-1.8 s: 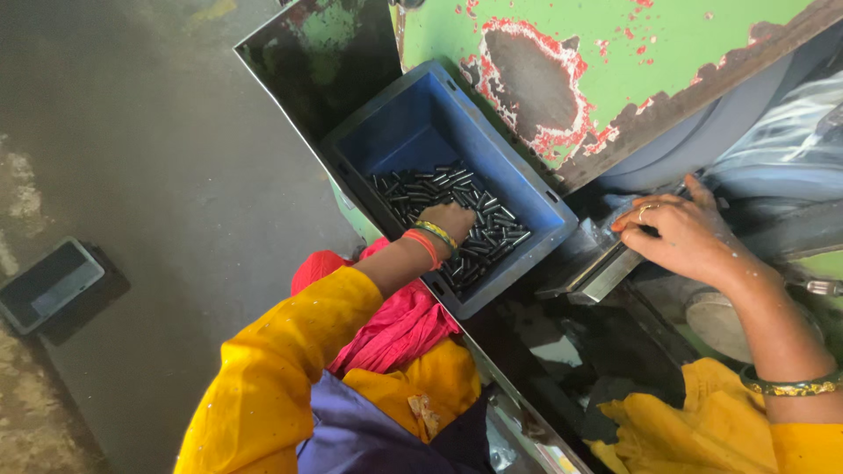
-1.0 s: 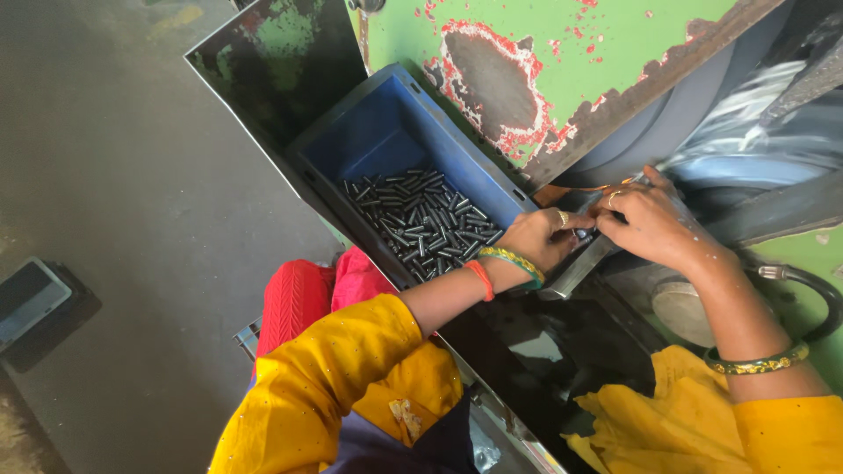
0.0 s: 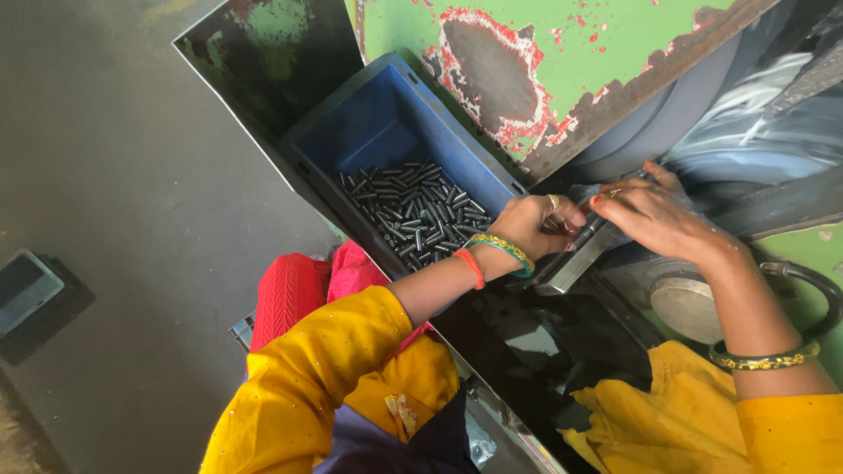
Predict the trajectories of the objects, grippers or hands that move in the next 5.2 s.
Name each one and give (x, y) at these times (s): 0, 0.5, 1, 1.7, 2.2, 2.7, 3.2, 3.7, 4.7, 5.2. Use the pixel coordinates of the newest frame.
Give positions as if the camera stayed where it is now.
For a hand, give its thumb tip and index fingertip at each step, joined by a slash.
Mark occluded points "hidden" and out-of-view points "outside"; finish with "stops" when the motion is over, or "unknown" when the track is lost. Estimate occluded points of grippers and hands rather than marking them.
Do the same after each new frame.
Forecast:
handful of steel pins: hidden hidden hidden hidden hidden hidden (454, 215) (471, 200) (477, 194) (484, 218)
left hand: (568, 246)/(577, 220) (470, 202)/(474, 191) (444, 236)/(443, 235) (564, 248)/(560, 235) (431, 249)/(431, 234) (428, 279)/(437, 238) (460, 202)/(469, 207) (471, 202)/(483, 199) (481, 174)/(498, 166) (479, 210)/(496, 192)
right hand: (600, 204)/(595, 212) (588, 229)/(582, 224) (589, 226)/(584, 223) (588, 222)/(586, 215) (585, 229)/(580, 228) (580, 233)/(574, 228) (583, 231)/(576, 225) (585, 233)/(578, 224) (578, 240)/(573, 232) (585, 231)/(578, 223)

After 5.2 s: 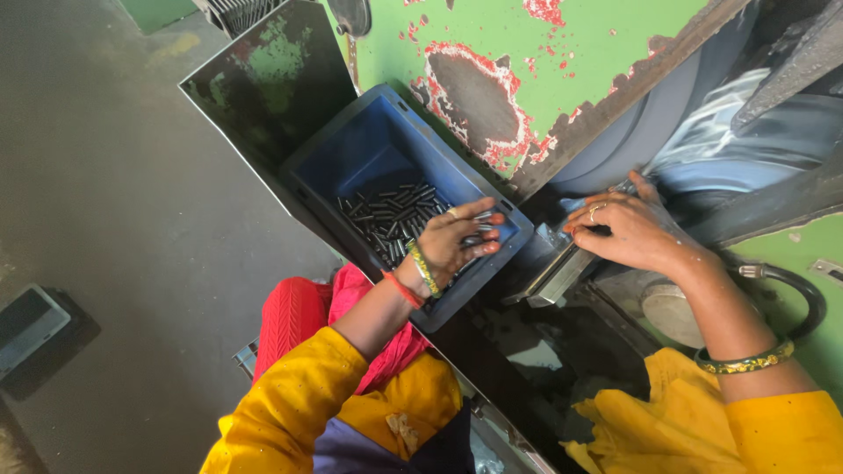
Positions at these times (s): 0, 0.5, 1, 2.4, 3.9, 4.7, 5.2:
handful of steel pins: (479, 230) (551, 240) (558, 240) (471, 223) (558, 252) (534, 233) (555, 254)
left hand: (473, 223)/(489, 205) (545, 235)/(548, 234) (567, 244)/(564, 242) (473, 222)/(483, 208) (552, 252)/(556, 248) (536, 233)/(531, 239) (554, 261)/(556, 251)
right hand: (578, 240)/(570, 231) (582, 230)/(577, 225) (586, 219)/(576, 218) (569, 247)/(567, 241) (576, 231)/(564, 227) (575, 243)/(573, 237) (580, 232)/(570, 228)

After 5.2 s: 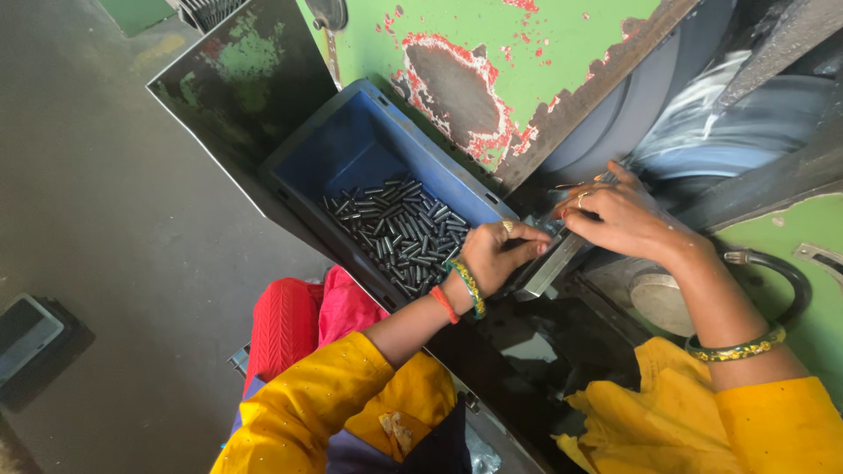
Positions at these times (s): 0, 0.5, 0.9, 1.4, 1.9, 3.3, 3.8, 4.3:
handful of steel pins: hidden hidden hidden hidden (422, 214) (531, 238) (518, 240) (541, 237)
left hand: (543, 251)/(545, 240) (465, 202)/(439, 192) (442, 253)/(414, 201) (405, 255)/(407, 208) (420, 224)/(415, 213) (533, 233)/(544, 228) (518, 233)/(530, 227) (547, 233)/(557, 235)
right hand: (569, 219)/(560, 216) (566, 220)/(562, 214) (563, 224)/(558, 215) (564, 225)/(557, 218) (565, 225)/(558, 219) (576, 207)/(562, 213) (564, 228)/(559, 221) (560, 236)/(563, 219)

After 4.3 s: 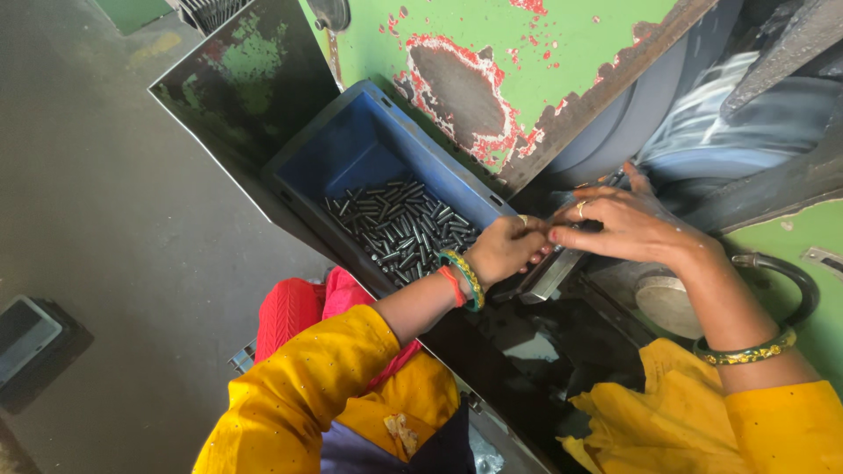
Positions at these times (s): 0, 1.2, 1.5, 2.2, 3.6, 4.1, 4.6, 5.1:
handful of steel pins: hidden hidden hidden hidden hidden hidden (436, 212) (458, 214)
left hand: (548, 239)/(558, 240) (528, 244)/(546, 215) (541, 249)/(550, 232) (535, 246)/(546, 225) (424, 257)/(410, 220) (418, 255)/(422, 233) (439, 194)/(444, 202) (464, 211)/(472, 208)
right hand: (561, 242)/(564, 226) (570, 239)/(563, 228) (575, 228)/(569, 223) (569, 237)/(567, 230) (569, 235)/(566, 227) (569, 235)/(569, 229) (572, 231)/(568, 226) (577, 224)/(576, 218)

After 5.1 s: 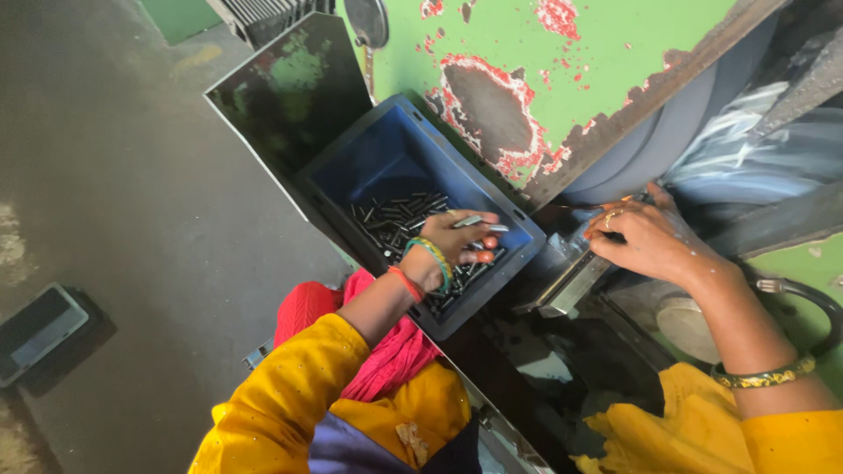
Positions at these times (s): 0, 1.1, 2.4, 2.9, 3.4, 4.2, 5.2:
handful of steel pins: (479, 228) (539, 253) (567, 256) (475, 245) (562, 262) (573, 265) hidden
left hand: (485, 225)/(493, 223) (546, 242)/(556, 239) (570, 258)/(570, 254) (477, 221)/(484, 226) (569, 266)/(566, 259) (566, 272)/(566, 252) (438, 281)/(430, 225)

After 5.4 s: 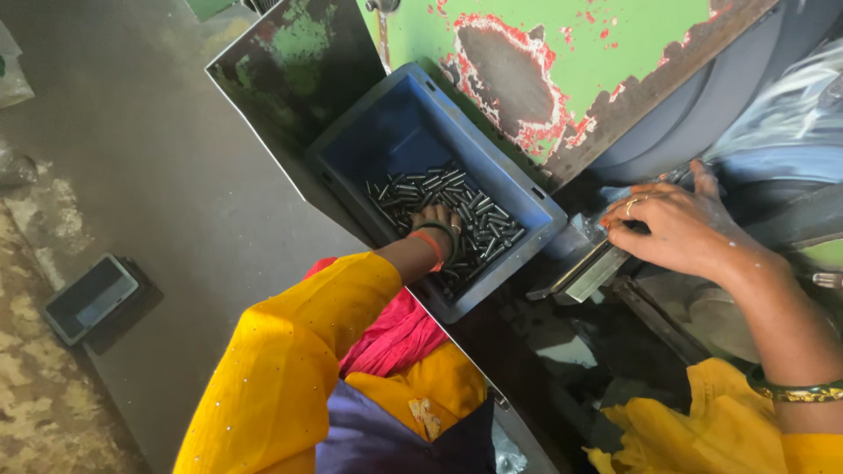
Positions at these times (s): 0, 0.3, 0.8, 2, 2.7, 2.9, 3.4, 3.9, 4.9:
handful of steel pins: hidden hidden hidden (585, 239) (566, 239) (583, 241) (554, 232) (572, 240) (573, 236)
left hand: (457, 243)/(453, 206) (444, 258)/(453, 216) (467, 228)/(461, 219) (596, 253)/(600, 238) (588, 259)/(586, 248) (586, 250)/(597, 241) (558, 250)/(571, 217) (571, 257)/(592, 229) (567, 246)/(587, 220)
right hand: (613, 236)/(612, 224) (615, 238)/(614, 228) (620, 234)/(615, 230) (622, 222)/(616, 215) (618, 234)/(613, 230) (600, 246)/(604, 226) (614, 241)/(610, 234) (628, 228)/(620, 224) (627, 234)/(616, 229)

